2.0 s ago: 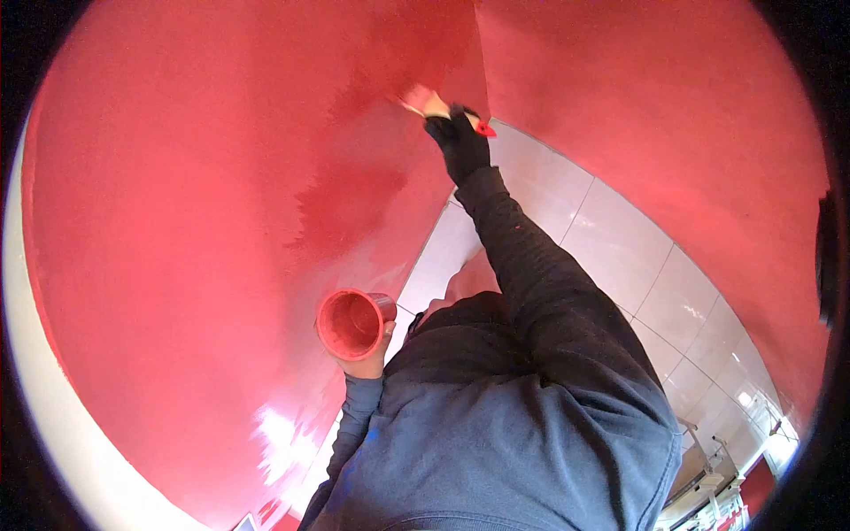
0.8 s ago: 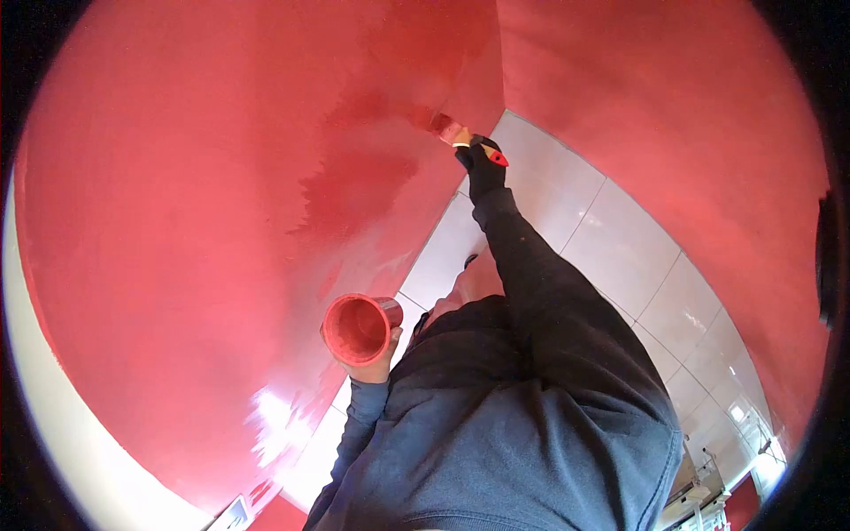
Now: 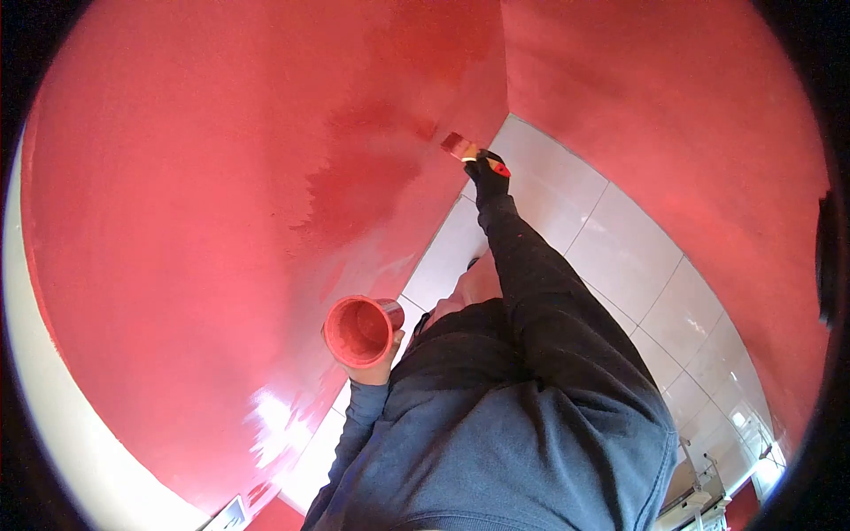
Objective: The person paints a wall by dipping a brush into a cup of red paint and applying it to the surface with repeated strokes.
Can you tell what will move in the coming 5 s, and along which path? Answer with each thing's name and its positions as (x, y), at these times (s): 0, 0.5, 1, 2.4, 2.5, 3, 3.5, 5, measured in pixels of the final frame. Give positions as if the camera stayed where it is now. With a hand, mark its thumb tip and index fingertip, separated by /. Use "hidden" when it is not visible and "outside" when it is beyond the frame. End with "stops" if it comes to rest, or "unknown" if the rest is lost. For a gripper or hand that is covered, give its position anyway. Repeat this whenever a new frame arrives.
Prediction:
red paint cup: (360, 331) (362, 332) (364, 336) (376, 373) (394, 386) (479, 467) (499, 517) (466, 483)
paintbrush with yellow and red handle: (474, 154) (429, 71) (457, 148) (594, 312) (595, 333) (603, 398) (609, 466) outside
left hand: (403, 334)/(341, 312) (405, 336)/(343, 313) (405, 342)/(345, 315) (410, 391)/(362, 355) (427, 401)/(382, 368) (495, 479)/(479, 456) (513, 525)/(502, 509) (499, 487)/(451, 477)
right hand: (479, 152)/(478, 147) (472, 83)/(455, 75) (466, 151)/(466, 145) (591, 305)/(587, 303) (593, 321)/(588, 317) (604, 407)/(604, 398) (623, 476)/(624, 461) outside

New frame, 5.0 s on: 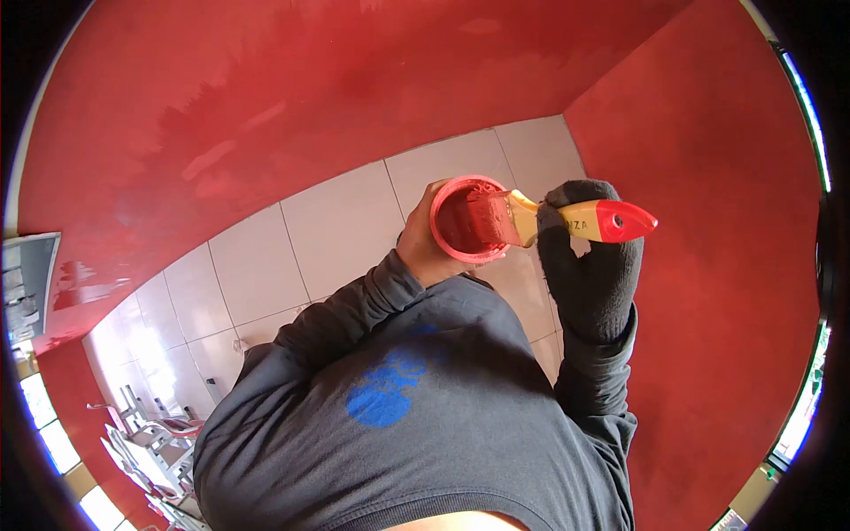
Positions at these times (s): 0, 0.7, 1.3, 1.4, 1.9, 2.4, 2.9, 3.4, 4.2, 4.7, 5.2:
red paint cup: (471, 219) (464, 204) (453, 196) (452, 194) (442, 175) (444, 172) (486, 155) (521, 97) (512, 124) (471, 158) (454, 164)
paintbrush with yellow and red handle: (534, 219) (492, 182) (479, 172) (483, 169) (509, 161) (504, 169) (536, 138) (570, 92) (592, 26) (553, 46) (533, 36)
left hand: (499, 261)/(471, 185) (493, 242)/(465, 169) (479, 233)/(452, 160) (479, 236)/(452, 158) (470, 210)/(440, 142) (468, 202)/(442, 146) (514, 182)/(488, 132) (538, 119)/(520, 83) (517, 141)/(510, 113) (476, 179)/(476, 146) (464, 184)/(455, 149)
right hand: (542, 219)/(556, 202) (482, 181)/(497, 173) (477, 165)/(487, 162) (484, 163)/(491, 158) (536, 136)/(533, 138) (535, 153)/(523, 157) (556, 127)/(548, 127) (585, 90)/(581, 84) (598, 34)/(599, 28) (547, 50)/(551, 48) (536, 39)/(535, 38)

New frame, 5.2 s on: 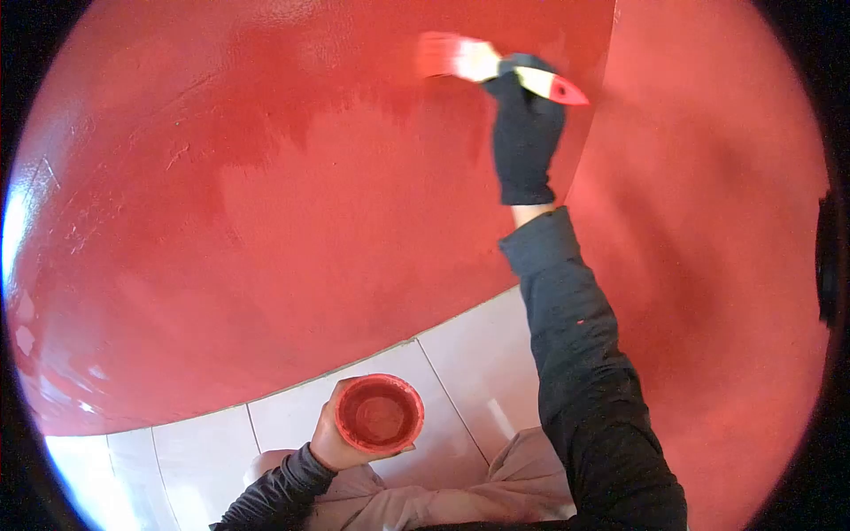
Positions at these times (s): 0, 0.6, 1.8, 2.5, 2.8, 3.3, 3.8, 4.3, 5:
red paint cup: (379, 414) (379, 420) (382, 419) (381, 421) (383, 418) (385, 425) (379, 436) (381, 433) (357, 398)
paintbrush with yellow and red handle: (494, 68) (512, 34) (434, 171) (530, 90) (466, 200) (486, 181) (551, 164) (487, 90) (382, 268)
left hand: (407, 453)/(376, 382) (405, 461)/(377, 389) (405, 465)/(377, 387) (404, 461)/(376, 388) (408, 458)/(380, 388) (410, 462)/(382, 393) (402, 473)/(372, 404) (403, 466)/(378, 395) (392, 434)/(349, 368)
right hand: (502, 71)/(501, 71) (507, 53)/(509, 45) (451, 175)/(446, 166) (526, 113)/(527, 103) (481, 203)/(476, 194) (489, 199)/(489, 188) (550, 178)/(552, 174) (491, 111)/(491, 103) (393, 255)/(396, 237)

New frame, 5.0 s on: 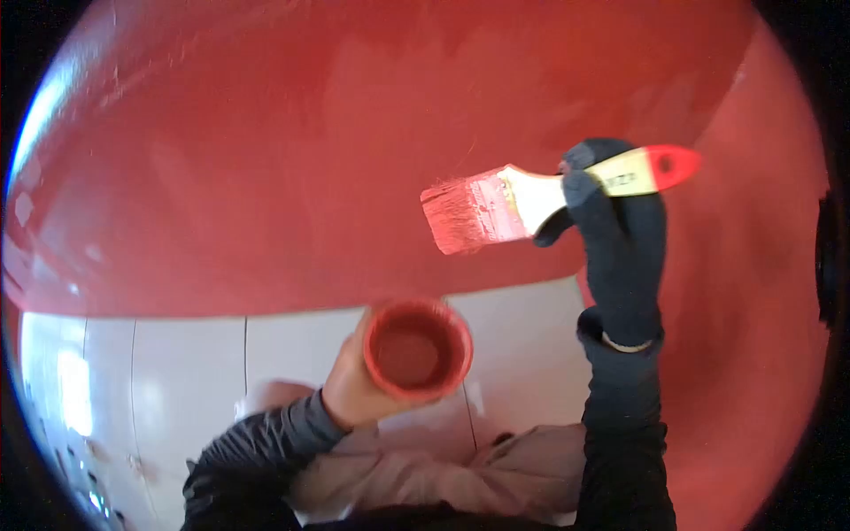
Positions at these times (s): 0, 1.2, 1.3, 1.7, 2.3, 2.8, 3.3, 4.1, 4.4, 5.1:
red paint cup: (417, 349) (411, 330) (409, 325) (405, 324) (395, 300) (402, 318) (413, 333) (400, 343) (403, 345) (403, 322)
paintbrush with yellow and red handle: (547, 198) (453, 281) (462, 268) (474, 262) (565, 127) (576, 60) (626, 48) (633, 19) (596, 85) (577, 57)
left hand: (445, 402)/(417, 310) (446, 372)/(402, 291) (446, 366)/(400, 286) (455, 368)/(408, 291) (429, 339)/(401, 282) (441, 367)/(403, 294) (450, 386)/(415, 303) (437, 396)/(404, 313) (438, 396)/(404, 314) (437, 372)/(406, 298)
right hand: (573, 186)/(574, 168) (453, 267)/(451, 253) (470, 238)/(467, 229) (500, 234)/(492, 241) (604, 129)/(582, 124) (585, 100)/(585, 84) (620, 71)/(625, 59) (621, 53)/(625, 41) (603, 102)/(605, 90) (586, 81)/(582, 64)

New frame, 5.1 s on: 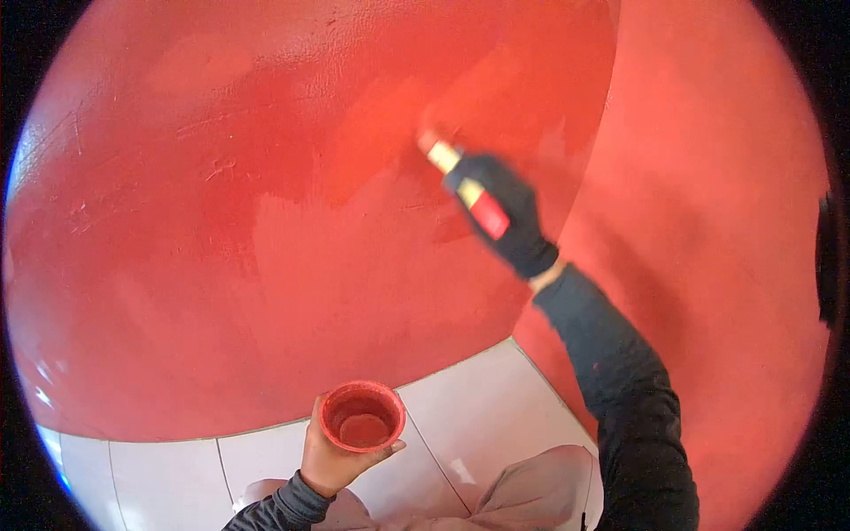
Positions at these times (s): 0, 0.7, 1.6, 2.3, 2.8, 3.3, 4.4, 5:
red paint cup: (361, 417) (360, 417) hidden (357, 420) (362, 420) (363, 416) (335, 430) (336, 432)
paintbrush with yellow and red handle: (453, 170) (342, 261) (452, 92) (440, 154) (548, 102) (452, 167) (297, 335) (379, 373)
right hand: (463, 188)/(457, 177) (367, 261)/(354, 254) (438, 120)/(437, 108) (448, 178)/(443, 170) (538, 112)/(537, 106) (465, 180)/(462, 183) (321, 339)/(310, 335) (387, 340)/(385, 326)

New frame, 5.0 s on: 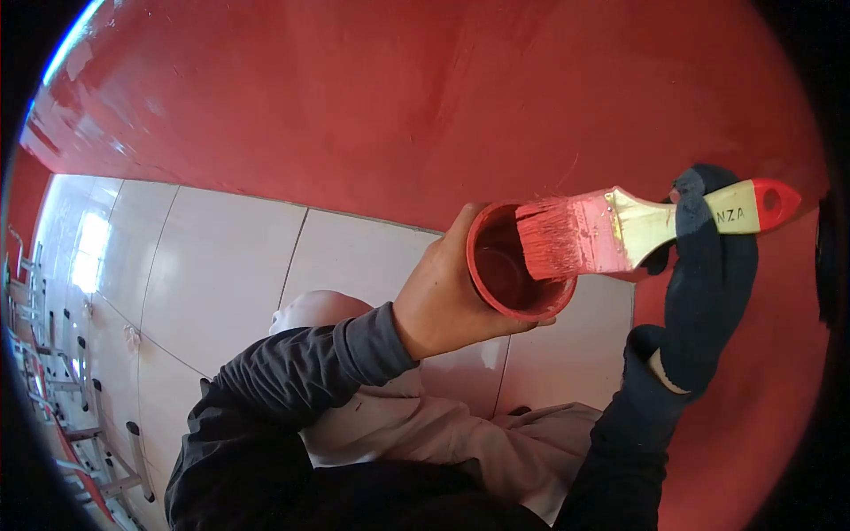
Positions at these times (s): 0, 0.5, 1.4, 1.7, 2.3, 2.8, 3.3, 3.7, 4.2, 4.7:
red paint cup: (519, 260) (532, 247) (532, 229) (528, 230) (525, 227) (505, 193) (504, 186) (496, 166) (519, 198) (518, 212)
paintbrush with yellow and red handle: (647, 226) (653, 201) (586, 184) (568, 197) (564, 193) (587, 157) (593, 150) (636, 73) hidden hidden
left hand: (547, 317)/(518, 212) (557, 295)/(527, 204) (556, 282)/(530, 188) (550, 283)/(526, 187) (548, 281)/(521, 185) (548, 246)/(506, 161) (540, 241)/(501, 150) (537, 223)/(489, 136) (544, 252)/(505, 159) (553, 269)/(515, 177)
right hand: (696, 197)/(685, 182) (679, 181)/(672, 154) (599, 162)/(599, 144) (573, 184)/(573, 171) (570, 176)/(571, 164) (625, 131)/(608, 139) (631, 124)/(605, 137) (671, 70)/(647, 73) unknown

